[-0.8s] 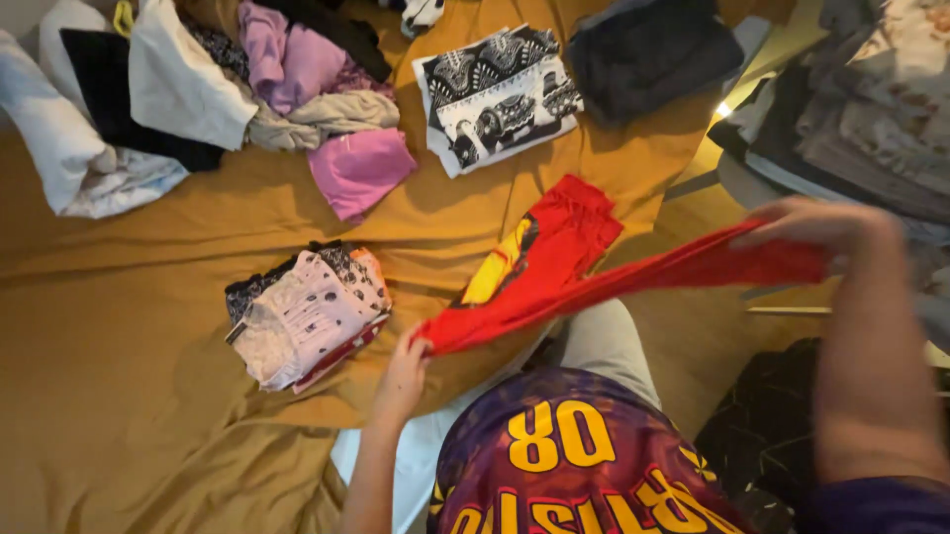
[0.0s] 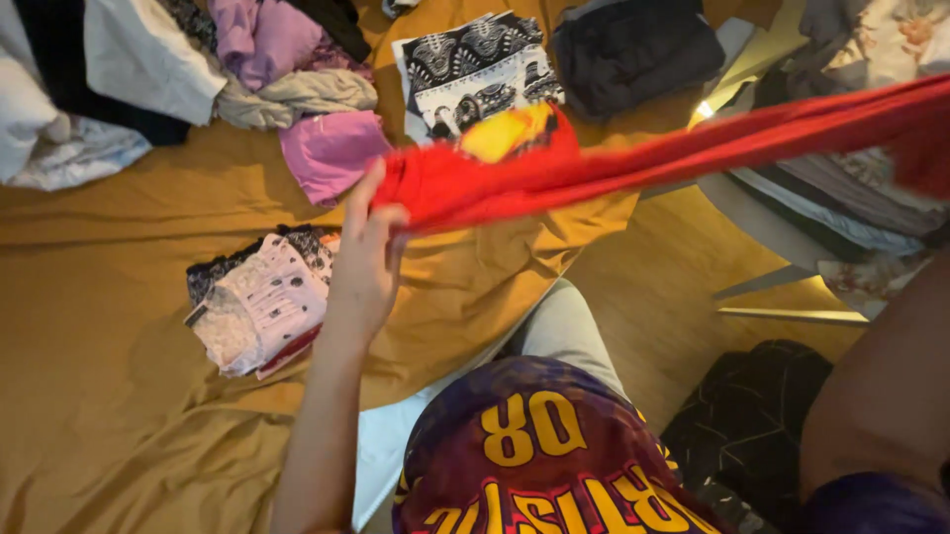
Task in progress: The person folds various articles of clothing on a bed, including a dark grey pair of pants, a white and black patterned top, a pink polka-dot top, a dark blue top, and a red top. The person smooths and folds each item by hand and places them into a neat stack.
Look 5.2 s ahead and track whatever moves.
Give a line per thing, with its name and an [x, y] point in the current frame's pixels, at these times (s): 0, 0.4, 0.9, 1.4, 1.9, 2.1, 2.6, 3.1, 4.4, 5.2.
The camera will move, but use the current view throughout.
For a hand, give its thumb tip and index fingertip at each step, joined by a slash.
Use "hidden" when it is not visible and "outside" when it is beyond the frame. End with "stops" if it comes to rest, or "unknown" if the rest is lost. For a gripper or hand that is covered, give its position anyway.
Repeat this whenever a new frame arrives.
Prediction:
red garment with yellow and black print: [527, 175] [485, 279] [469, 277] [468, 281] [456, 284] [455, 277] [451, 278] [488, 238] [503, 241] [442, 251]
left hand: [402, 234]/[403, 218] [371, 382]/[368, 363] [369, 377]/[369, 374] [392, 370]/[386, 381] [399, 374]/[380, 369] [401, 375]/[384, 370] [388, 375]/[376, 361] [433, 277]/[426, 251] [467, 251]/[445, 240] [426, 284]/[406, 270]
right hand: [871, 145]/[881, 126] [597, 227]/[593, 213] [522, 230]/[529, 222] [511, 215]/[534, 194] [487, 260]/[491, 217] [478, 260]/[466, 212] [453, 305]/[451, 254] [457, 290]/[447, 277] [500, 276]/[517, 286] [472, 272]/[487, 267]

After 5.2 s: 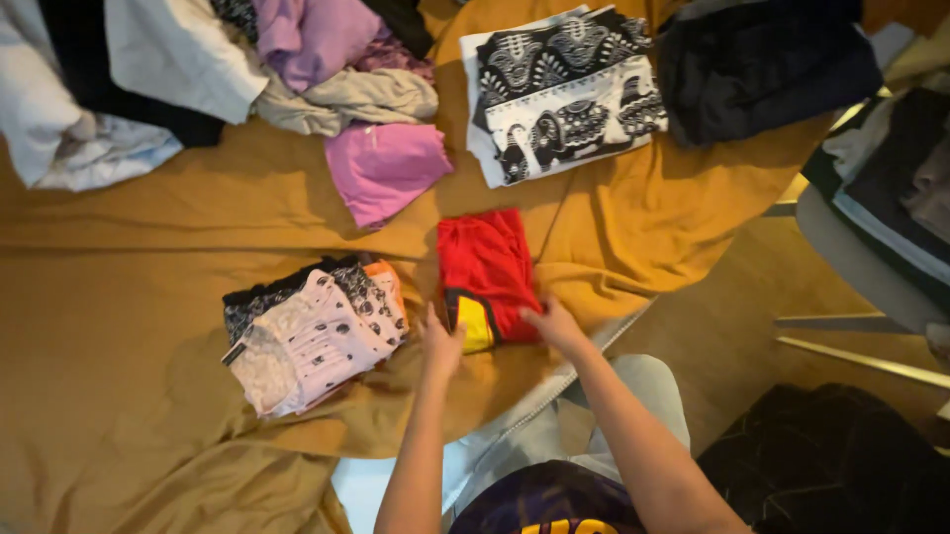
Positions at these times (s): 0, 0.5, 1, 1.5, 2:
red garment with yellow and black print: [487, 279] [492, 283] [447, 315] [454, 290] [459, 298]
left hand: [468, 319]/[444, 299] [489, 304]/[448, 284] [397, 317]/[424, 294] [397, 286]/[410, 277] [460, 320]/[408, 296]
right hand: [520, 307]/[535, 298] [517, 317]/[519, 296] [498, 313]/[460, 299] [475, 298]/[472, 282] [496, 360]/[493, 360]

